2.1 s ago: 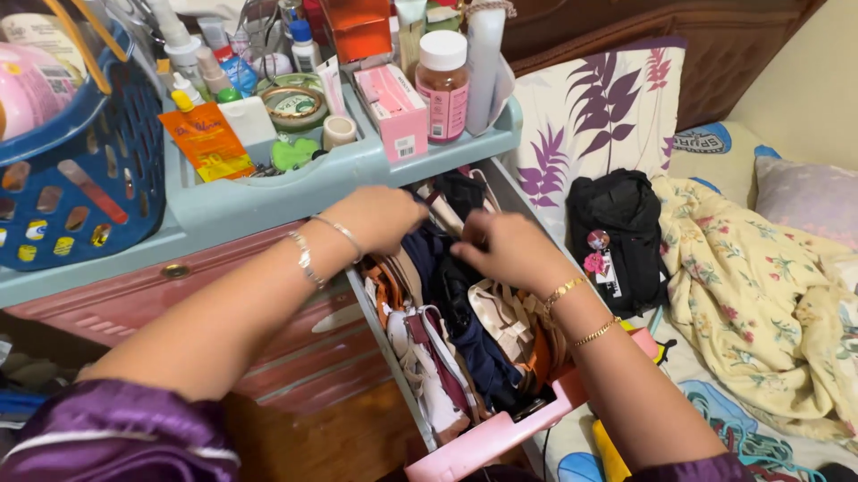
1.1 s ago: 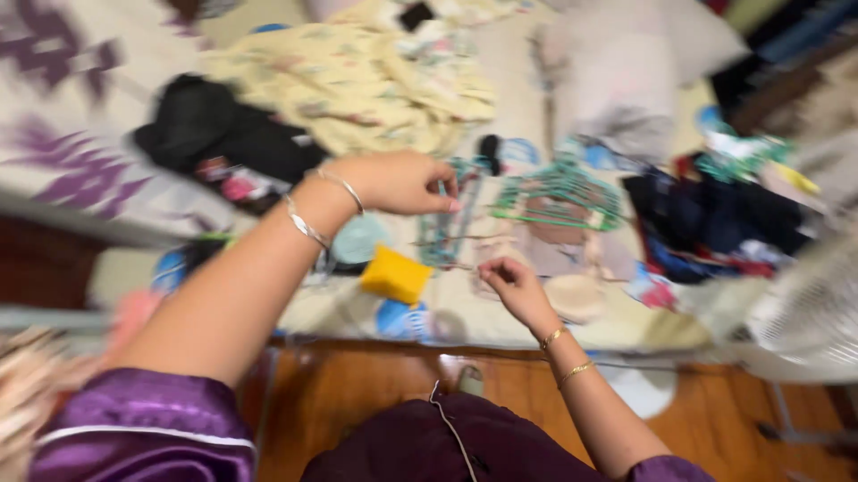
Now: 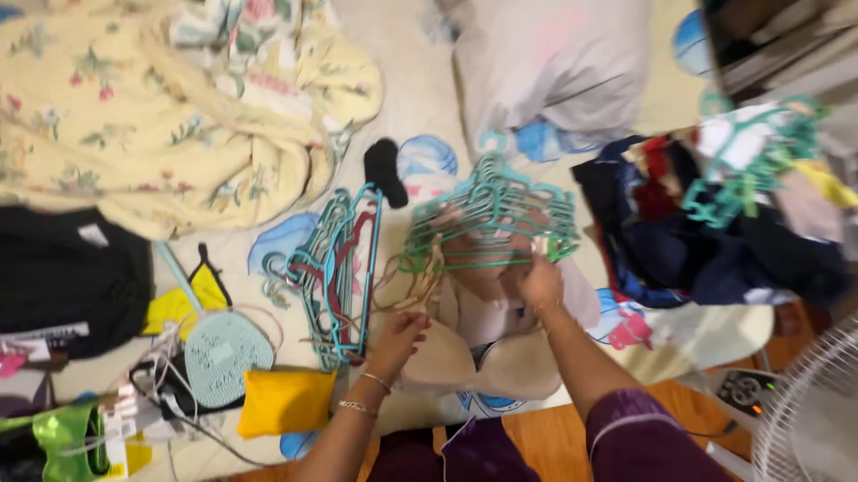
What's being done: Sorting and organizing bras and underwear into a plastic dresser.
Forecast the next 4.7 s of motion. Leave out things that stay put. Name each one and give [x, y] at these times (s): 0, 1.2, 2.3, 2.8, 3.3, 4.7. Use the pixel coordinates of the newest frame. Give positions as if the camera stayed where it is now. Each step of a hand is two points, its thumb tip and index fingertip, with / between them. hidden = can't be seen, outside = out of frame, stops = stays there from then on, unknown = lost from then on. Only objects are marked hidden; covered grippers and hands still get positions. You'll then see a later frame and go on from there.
beige and mauve padded bra: [476, 359] [436, 321] [428, 316] [428, 328] [427, 337] [421, 300]
teal and green plastic hanger: [483, 248] [594, 252] [532, 173] [319, 197] [275, 197] [316, 249]
left hand: [422, 320]/[426, 324] [334, 227]/[324, 213] [502, 420]/[497, 421] unknown
right hand: [517, 272]/[526, 259] [578, 270]/[572, 259] [508, 250]/[506, 240] [324, 248]/[332, 233] [325, 220]/[336, 214] [416, 303]/[414, 290]

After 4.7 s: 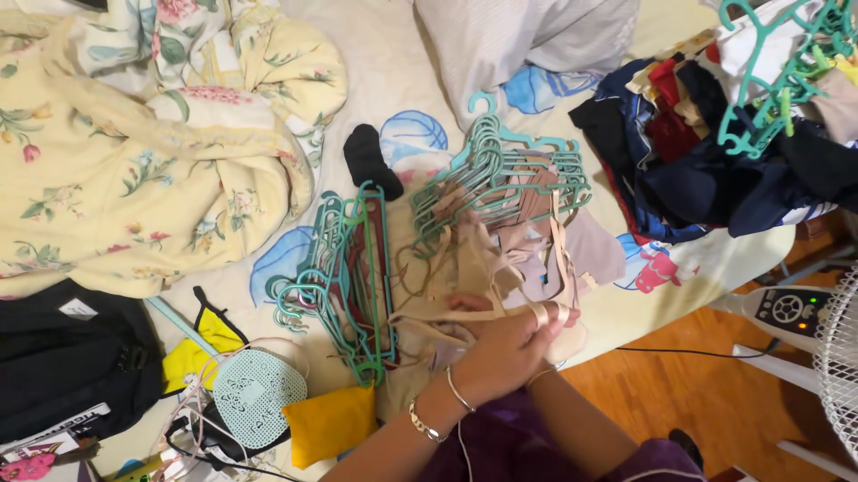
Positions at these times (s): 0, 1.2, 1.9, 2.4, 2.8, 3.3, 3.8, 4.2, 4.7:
beige and mauve padded bra: [469, 321] [441, 277] [415, 386] [464, 367] [502, 356] [495, 338] [454, 304] [354, 374] [265, 398]
left hand: [556, 324]/[565, 320] [412, 282]/[416, 266] [448, 342]/[429, 344] [461, 343]/[467, 318] [469, 352]/[459, 284] [469, 343]/[463, 322] [434, 321]/[414, 323] [359, 367]/[347, 343] [261, 413]/[245, 425]
right hand: [457, 317]/[451, 301] [552, 310]/[536, 293] [490, 365]/[464, 320] [491, 331]/[477, 336] [494, 278]/[474, 277] [490, 254]/[461, 263] [473, 304]/[467, 284] [377, 340]/[361, 300] [453, 285]/[447, 279]

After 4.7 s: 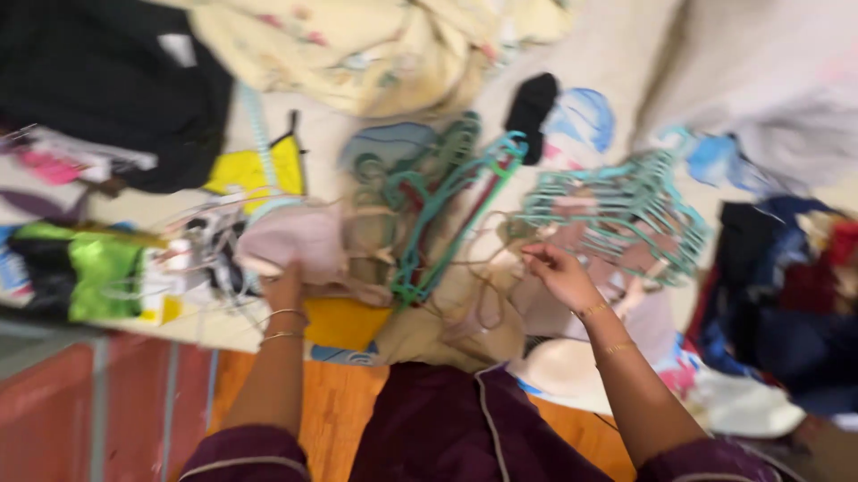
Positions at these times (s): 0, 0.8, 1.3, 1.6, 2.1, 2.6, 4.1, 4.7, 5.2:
beige and mauve padded bra: [306, 245] [425, 238] stops
pale pink padded bra: [523, 348] [523, 348] [537, 351] [541, 345] [544, 348] [554, 327] [574, 330] [549, 373] [575, 325]
teal plastic hanger: hidden [591, 235] [589, 255] [595, 286] [569, 320] outside [679, 193] [484, 228] [513, 218]
left hand: [296, 256]/[272, 257] [536, 262]/[535, 241] [554, 250]/[541, 245] [493, 202]/[502, 195] [595, 272]/[594, 280] [531, 262]/[547, 239] [685, 336]/[703, 342] outside [791, 425]/[827, 440]
right hand: [529, 260]/[524, 252] [637, 256]/[656, 242] [643, 263]/[647, 250] [661, 314]/[655, 296] [640, 336]/[620, 324] [817, 277]/[746, 279] [660, 262]/[663, 250] [494, 227]/[500, 215] [633, 365]/[608, 324]

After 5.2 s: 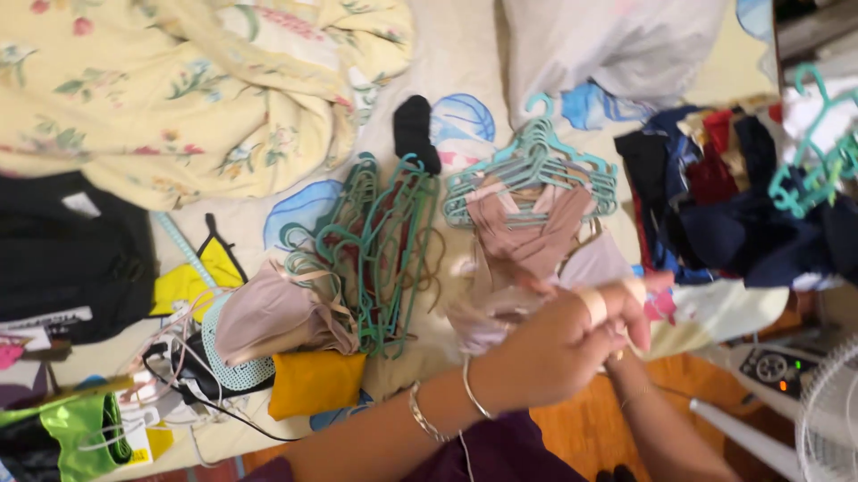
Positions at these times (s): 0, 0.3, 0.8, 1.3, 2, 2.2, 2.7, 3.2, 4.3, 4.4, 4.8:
pale pink padded bra: [493, 319] [521, 309] [518, 251] [465, 272] [442, 295] [459, 279] [408, 317] [267, 347] [250, 309] stops
left hand: [613, 345]/[635, 346] [671, 428]/[700, 450] [485, 261]/[475, 201] [458, 256]/[421, 253] [445, 269]/[448, 259] [416, 250]/[415, 247] [381, 320]/[382, 309] [257, 364]/[256, 361] [383, 282]/[352, 261] [434, 280]/[422, 258] [489, 235]/[474, 211]
right hand: [528, 339]/[496, 312] [524, 308]/[506, 274] [542, 288]/[531, 299] [525, 292]/[513, 275] [485, 341]/[481, 280] [492, 301]/[489, 271] [428, 316]/[423, 303] [296, 326]/[298, 289] [547, 215]/[551, 187] [548, 211]/[558, 189] [551, 227]/[553, 223]

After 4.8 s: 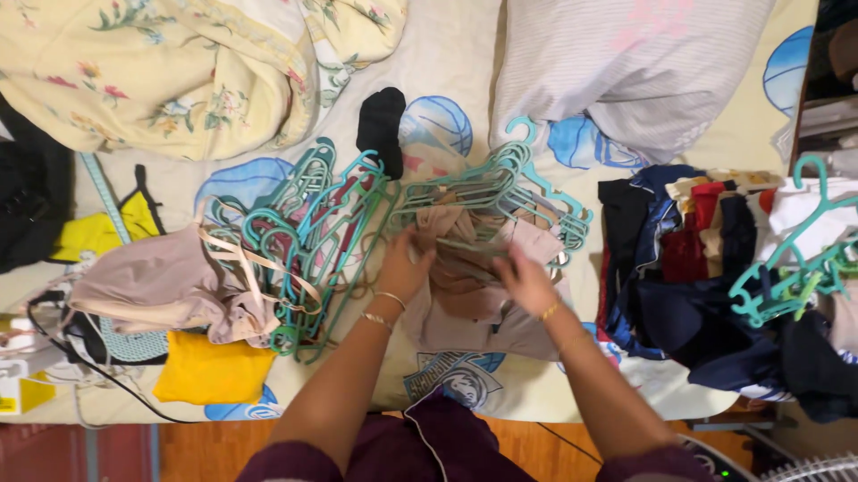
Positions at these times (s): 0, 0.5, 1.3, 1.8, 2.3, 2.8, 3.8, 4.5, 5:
teal plastic hanger: [469, 234] [468, 242] [602, 199] [417, 176] [333, 259] [330, 266] stops
teal plastic hanger: hidden hidden hidden hidden hidden [440, 204] [441, 224] [581, 259] [615, 272]
dusty rose underwear: [466, 265] [458, 279] [468, 316] [422, 465] [118, 299] [34, 330] [379, 213] [312, 251] [311, 281]
pale pink underwear: [516, 238] [516, 238] [516, 238] [516, 238] [516, 238] [516, 238] [437, 212] [445, 246] [445, 342]
left hand: [431, 254]/[420, 224] [365, 229]/[371, 235] [463, 375]/[454, 362] [450, 459]/[451, 441] [229, 288]/[249, 238] [195, 328]/[205, 334] [426, 216]/[392, 180] [360, 222]/[349, 224] [418, 376]/[427, 370]
right hand: [500, 260]/[505, 255] [533, 297]/[525, 286] [600, 243]/[597, 237] [409, 227]/[411, 210] [368, 239]/[351, 238] [361, 221]/[353, 190] [469, 275]/[471, 258] [558, 272]/[550, 276] [593, 238]/[582, 233]

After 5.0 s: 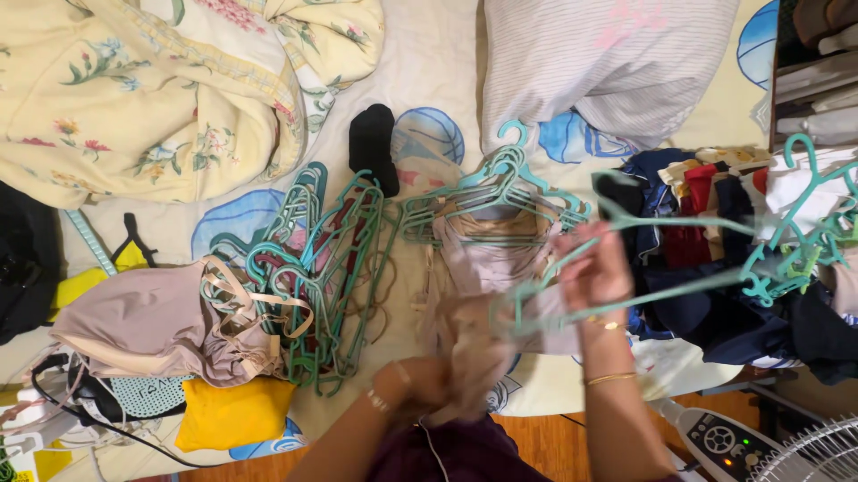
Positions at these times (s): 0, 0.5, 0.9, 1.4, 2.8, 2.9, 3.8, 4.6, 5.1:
teal plastic hanger: [637, 268] [500, 216] [491, 227] [491, 227] hidden hidden hidden hidden hidden
dusty rose underwear: [362, 313] [372, 341] [382, 367] [375, 411] outside outside outside outside outside
pale pink underwear: [469, 355] [442, 382] [402, 314] [394, 377] outside outside outside outside outside
left hand: [450, 394]/[456, 387] [439, 372]/[436, 364] [378, 322]/[386, 321] [350, 349]/[367, 346] outside outside outside outside outside
right hand: [612, 238]/[600, 233] [528, 230]/[531, 227] [487, 245]/[485, 238] [427, 338]/[410, 335] outside outside unknown

